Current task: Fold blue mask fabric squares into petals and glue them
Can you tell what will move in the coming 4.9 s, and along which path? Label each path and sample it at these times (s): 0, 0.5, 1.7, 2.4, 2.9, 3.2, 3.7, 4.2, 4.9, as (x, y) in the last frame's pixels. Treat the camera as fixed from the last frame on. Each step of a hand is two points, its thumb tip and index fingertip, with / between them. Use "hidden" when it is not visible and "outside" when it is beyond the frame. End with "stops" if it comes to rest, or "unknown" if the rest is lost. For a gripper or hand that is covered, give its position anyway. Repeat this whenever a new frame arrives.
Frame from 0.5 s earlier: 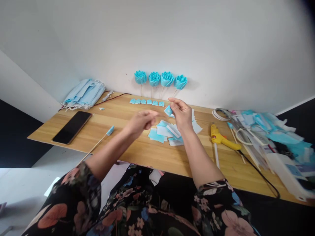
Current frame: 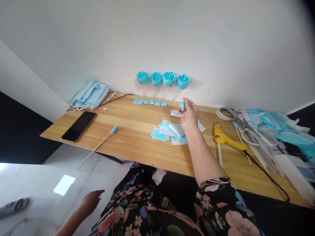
folded blue fabric petal: (183, 106) (174, 109) (164, 105) (166, 109) (168, 111) (162, 105) (164, 107) (165, 108) (169, 106)
left hand: (116, 203)/(113, 206) (135, 186)/(143, 177) (165, 109)/(160, 114) (166, 113)/(162, 115) (169, 115)/(163, 117) (164, 109)/(159, 113) (161, 109)/(159, 114) (159, 105)/(161, 110) (162, 110)/(161, 116)
right hand: (186, 97)/(184, 100) (177, 100)/(175, 102) (166, 107)/(166, 104) (166, 107)/(166, 104) (166, 108)/(166, 103) (171, 104)/(173, 97) (170, 105)/(169, 99) (169, 106)/(167, 107) (173, 104)/(172, 103)

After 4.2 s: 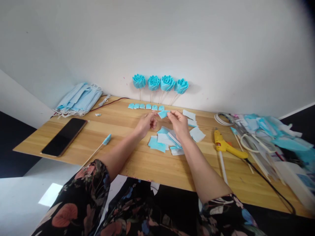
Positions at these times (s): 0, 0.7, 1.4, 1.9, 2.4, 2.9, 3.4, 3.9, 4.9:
folded blue fabric petal: (163, 114) (167, 112) (134, 112) (129, 114) stops
folded blue fabric petal: (161, 108) (161, 108) (161, 108) (161, 108) (161, 108) (160, 108) (160, 107) (161, 116) (163, 109)
left hand: (157, 111)/(159, 116) (160, 116)/(159, 123) (170, 124)/(167, 128) (170, 123)/(166, 127) (173, 133)/(169, 131) (171, 131)/(168, 132) (160, 112)/(160, 122) (162, 116)/(158, 122) (156, 114)/(158, 119)
right hand: (167, 113)/(165, 113) (171, 109)/(170, 108) (137, 109)/(137, 107) (146, 102)/(143, 102) (165, 108)/(164, 107) (162, 110)/(162, 113) (164, 106)/(167, 110) (163, 112)/(161, 110) (164, 107)/(163, 102)

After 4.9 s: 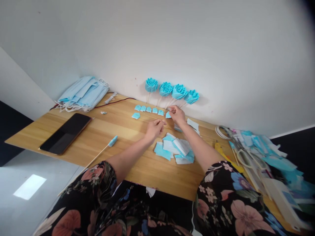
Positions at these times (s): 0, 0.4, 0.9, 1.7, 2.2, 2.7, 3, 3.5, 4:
folded blue fabric petal: (161, 113) (161, 113) (160, 112) (161, 115) (167, 116) (161, 112) stops
right hand: (169, 113)/(169, 108) (170, 111)/(167, 108) (160, 115)/(160, 116) (168, 116)/(168, 117) (167, 113)/(165, 110) (162, 111)/(162, 107) (162, 110)/(163, 106) (163, 110)/(163, 107) (167, 110)/(164, 107)

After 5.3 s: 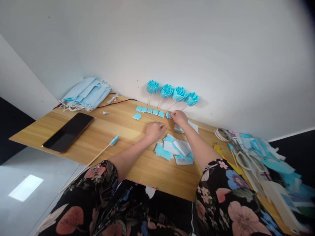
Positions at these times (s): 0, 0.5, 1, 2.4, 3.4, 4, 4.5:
left hand: (166, 126)/(165, 132) (165, 126)/(165, 132) (165, 126)/(165, 132) (165, 125)/(165, 131) (173, 125)/(169, 129) (171, 116)/(166, 121) (141, 193)/(127, 210)
right hand: (172, 115)/(171, 117) (172, 115)/(171, 118) (169, 119)/(168, 110) (177, 119)/(176, 123) (177, 125)/(167, 130) (210, 117)/(189, 117) (205, 139)/(199, 143)

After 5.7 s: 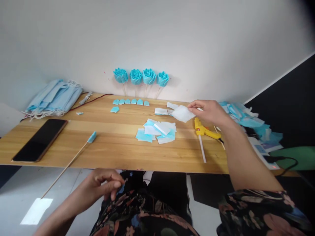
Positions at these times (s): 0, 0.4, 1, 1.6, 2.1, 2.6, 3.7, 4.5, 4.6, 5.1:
white and blue mask fabric square: (183, 114) (156, 125) (151, 117) (153, 117) (148, 114) (149, 114) (153, 115) (153, 112) stops
left hand: (123, 180)/(123, 187) (155, 123)/(156, 117) (150, 111)/(148, 118) (149, 110)/(151, 115) (150, 112)/(148, 116) (151, 115)/(149, 118) (152, 118)/(151, 110) (153, 115)/(151, 121) (153, 115)/(151, 121) (150, 111)/(149, 117)
right hand: (188, 109)/(187, 111) (161, 118)/(155, 111) (153, 115)/(156, 121) (156, 115)/(159, 122) (160, 114)/(158, 108) (156, 117)/(156, 118) (154, 118)/(155, 108) (155, 116)/(155, 113) stops

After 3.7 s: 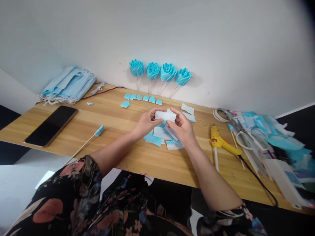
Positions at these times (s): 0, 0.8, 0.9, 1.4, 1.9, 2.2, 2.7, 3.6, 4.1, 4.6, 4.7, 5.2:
white and blue mask fabric square: (165, 117) (167, 113) (167, 113) (168, 113) (167, 115) (165, 122) (165, 117) (167, 113) (167, 115) (166, 113) (164, 110) (159, 106)
left hand: (164, 120)/(164, 111) (166, 117)/(163, 123) (166, 117)/(163, 123) (164, 112)/(161, 119) (166, 119)/(164, 120) (168, 123)/(168, 113) (166, 119)/(163, 121) (164, 113)/(157, 123) (164, 113)/(159, 121) (165, 116)/(160, 123) (162, 113)/(158, 121) (158, 110)/(155, 116)
right hand: (167, 120)/(169, 109) (169, 119)/(168, 114) (168, 119)/(167, 114) (167, 120)/(168, 114) (170, 120)/(171, 116) (171, 122)/(170, 124) (172, 118)/(171, 115) (169, 120)/(171, 108) (167, 121)/(168, 110) (167, 121)/(169, 111) (169, 119)/(170, 110) (221, 134)/(216, 122)

